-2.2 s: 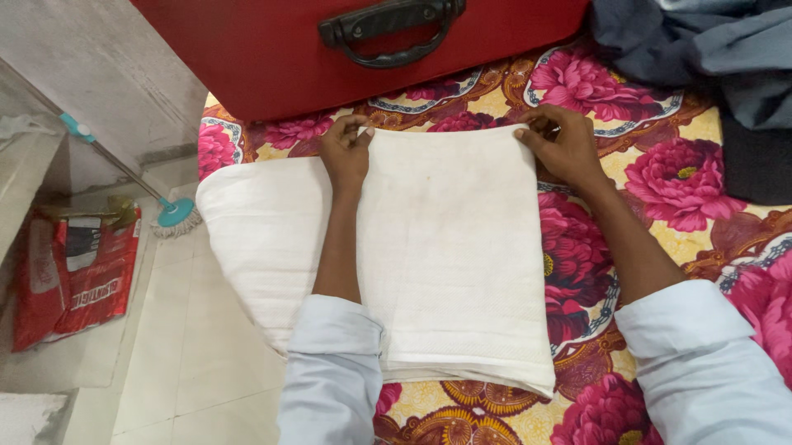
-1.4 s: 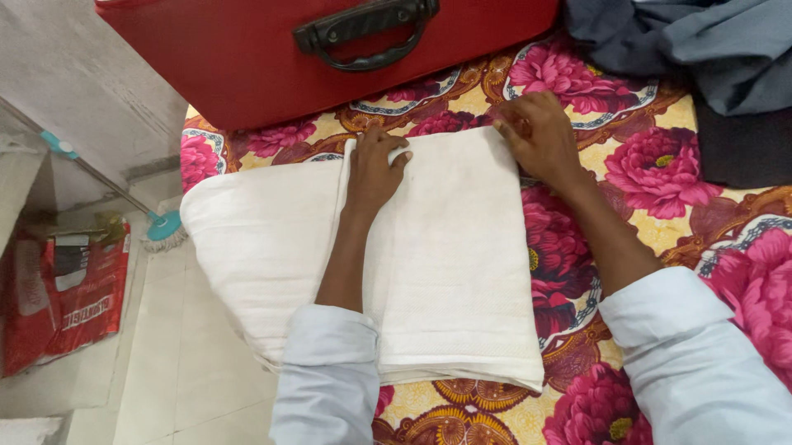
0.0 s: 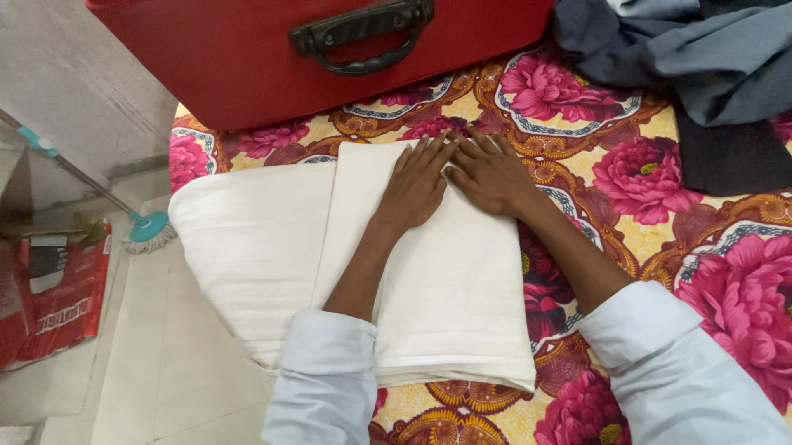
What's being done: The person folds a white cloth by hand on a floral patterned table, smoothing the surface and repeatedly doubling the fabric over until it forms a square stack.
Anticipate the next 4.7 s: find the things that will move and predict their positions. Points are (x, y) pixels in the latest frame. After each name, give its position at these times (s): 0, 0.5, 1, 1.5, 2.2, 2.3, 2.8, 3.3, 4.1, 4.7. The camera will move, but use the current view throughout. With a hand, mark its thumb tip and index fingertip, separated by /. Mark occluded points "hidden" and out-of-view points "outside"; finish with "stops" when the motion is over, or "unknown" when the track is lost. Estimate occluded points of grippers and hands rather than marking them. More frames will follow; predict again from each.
white cloth: (390, 266) (375, 261) (374, 260) (374, 256) (364, 267) (365, 262) (373, 253) stops
left hand: (445, 174)/(452, 138) (405, 165)/(401, 136) (378, 159)/(369, 134) (379, 157)/(369, 131) (493, 198)/(509, 185) (507, 210)/(521, 195) stops
right hand: (450, 172)/(449, 142) (451, 171)/(441, 142) (443, 178)/(430, 146) (450, 229)/(425, 195) (517, 240)/(508, 227) (528, 247)/(523, 234) (532, 302)/(533, 287) (530, 311)/(531, 299) (523, 346)/(532, 338) (524, 355)/(535, 343)

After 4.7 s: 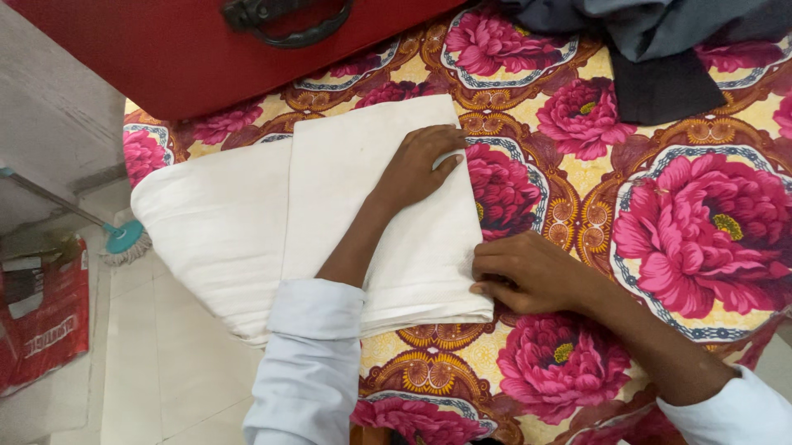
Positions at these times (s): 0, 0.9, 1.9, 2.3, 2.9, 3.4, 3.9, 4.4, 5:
white cloth: (332, 220) (327, 225) (316, 234) (315, 232) (315, 233) (320, 234) (319, 235) (321, 231) (328, 224)
left hand: (460, 160)/(466, 143) (458, 162)/(464, 145) (415, 228)/(414, 195) (405, 289)/(396, 244) (408, 321)/(394, 275) (368, 327)/(368, 292) (328, 337)/(333, 311) (498, 356)/(487, 300) (499, 311)/(508, 292)
right hand: (479, 290)/(488, 277) (469, 326)/(493, 309) (447, 298)/(423, 257) (442, 308)/(409, 279) (432, 320)/(404, 269) (458, 308)/(427, 275) (460, 303)/(444, 265) (453, 127)/(456, 101) (435, 69)/(423, 48)

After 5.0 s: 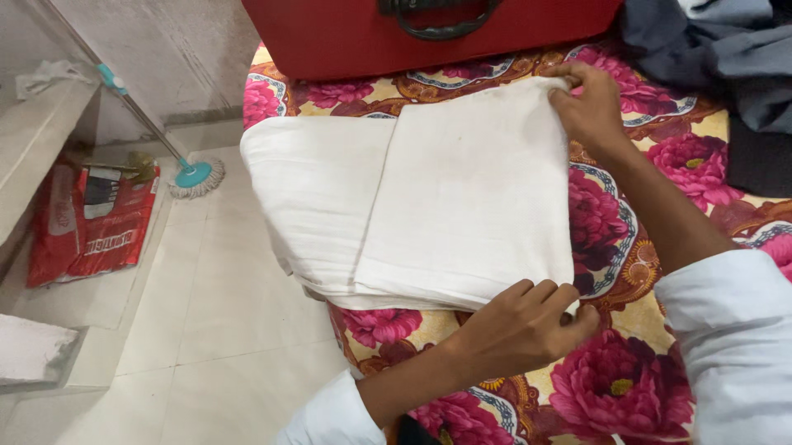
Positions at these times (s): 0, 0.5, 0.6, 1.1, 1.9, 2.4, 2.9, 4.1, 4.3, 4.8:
white cloth: (415, 204) (440, 195) (453, 195) (464, 221) (460, 230) (461, 220) (459, 223) (459, 235) (460, 240) (459, 212)
left hand: (568, 326)/(583, 310) (642, 325)/(626, 322) (673, 321)/(648, 325) (692, 360)/(692, 347) (447, 130)/(446, 126) (444, 116)/(444, 114) (446, 118)/(448, 114) (471, 225)/(469, 206) (479, 230)/(470, 216) (485, 269)/(472, 231)
right hand: (553, 93)/(547, 71) (603, 57)/(595, 33) (617, 60)/(612, 38) (626, 124)/(630, 105) (481, 117)/(484, 116) (484, 103)/(486, 104) (474, 112)/(471, 110) (470, 121)/(470, 113) stops

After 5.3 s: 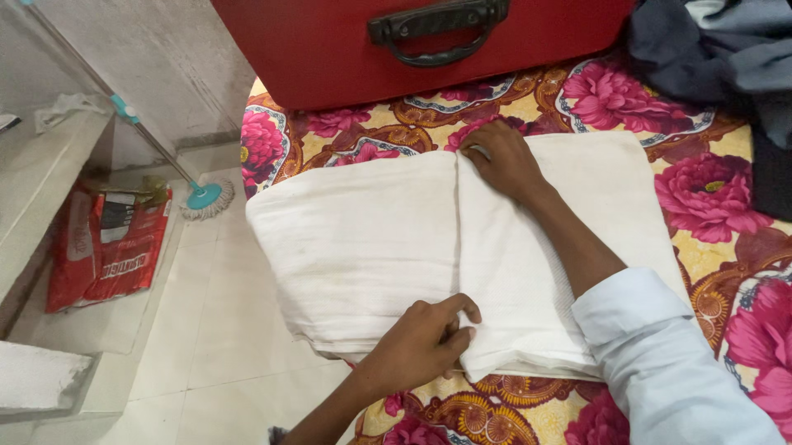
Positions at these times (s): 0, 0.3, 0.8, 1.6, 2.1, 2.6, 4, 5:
white cloth: (464, 257) (464, 256) (459, 243) (460, 253) (458, 262) (409, 259) (340, 253) (301, 208)
left hand: (470, 336)/(473, 328) (398, 278)/(396, 270) (508, 321)/(499, 271) (709, 397)/(710, 364) (683, 356)/(705, 340) (531, 303)/(557, 286) (337, 355)/(329, 328) (276, 363)/(245, 319)
right hand: (465, 152)/(464, 147) (468, 152)/(466, 146) (475, 149)/(476, 135) (637, 202)/(655, 193) (614, 169)/(633, 144) (537, 57)/(552, 17) (385, 126)/(397, 118) (357, 54)/(362, 49)

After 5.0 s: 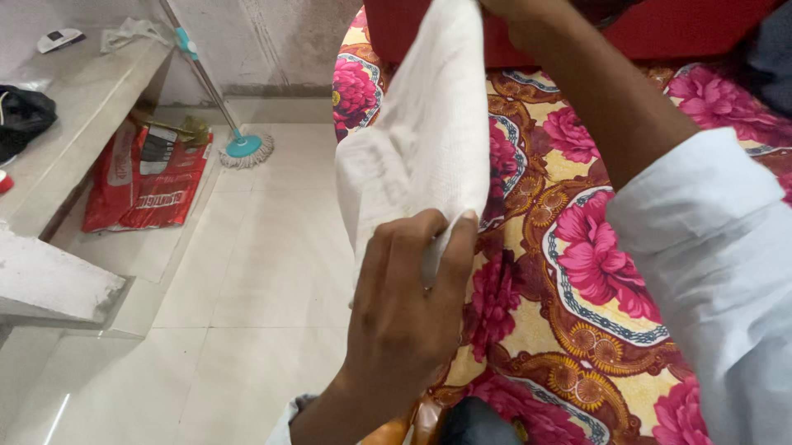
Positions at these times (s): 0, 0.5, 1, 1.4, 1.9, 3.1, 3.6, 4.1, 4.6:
white cloth: (421, 155) (457, 115) (619, 184) (567, 216) (591, 220) stops
left hand: (458, 261)/(467, 209) outside outside (788, 366)/outside (650, 336)/(670, 291) (573, 310)/(592, 271) (568, 305)/(585, 270) (564, 302)/(581, 271) (563, 295)/(589, 269)
right hand: (478, 25)/(481, 22) (513, 145)/(516, 139) (697, 114)/(701, 109) (741, 129)/(754, 116) (763, 223)/(779, 206) outside outside outside outside

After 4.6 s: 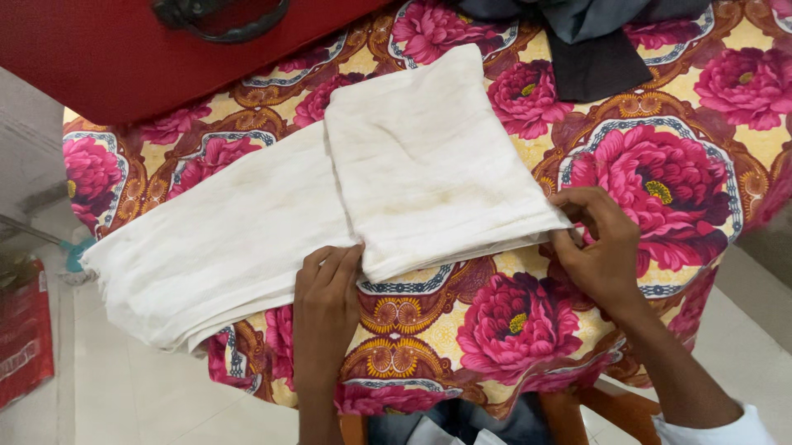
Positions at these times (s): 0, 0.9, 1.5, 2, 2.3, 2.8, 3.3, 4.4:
left hand: (353, 277)/(358, 244) (351, 283)/(363, 260) (376, 281)/(373, 248) (364, 286)/(361, 274) (373, 294)/(377, 270) (359, 287)/(364, 273) (355, 302)/(358, 294) (359, 278)/(358, 272)
right hand: (560, 222)/(556, 199) (570, 214)/(571, 201) (566, 213)/(572, 192) (567, 219)/(580, 197) (565, 230)/(557, 218) (548, 237)/(539, 231) (542, 259)/(530, 253) (510, 247)/(502, 233)

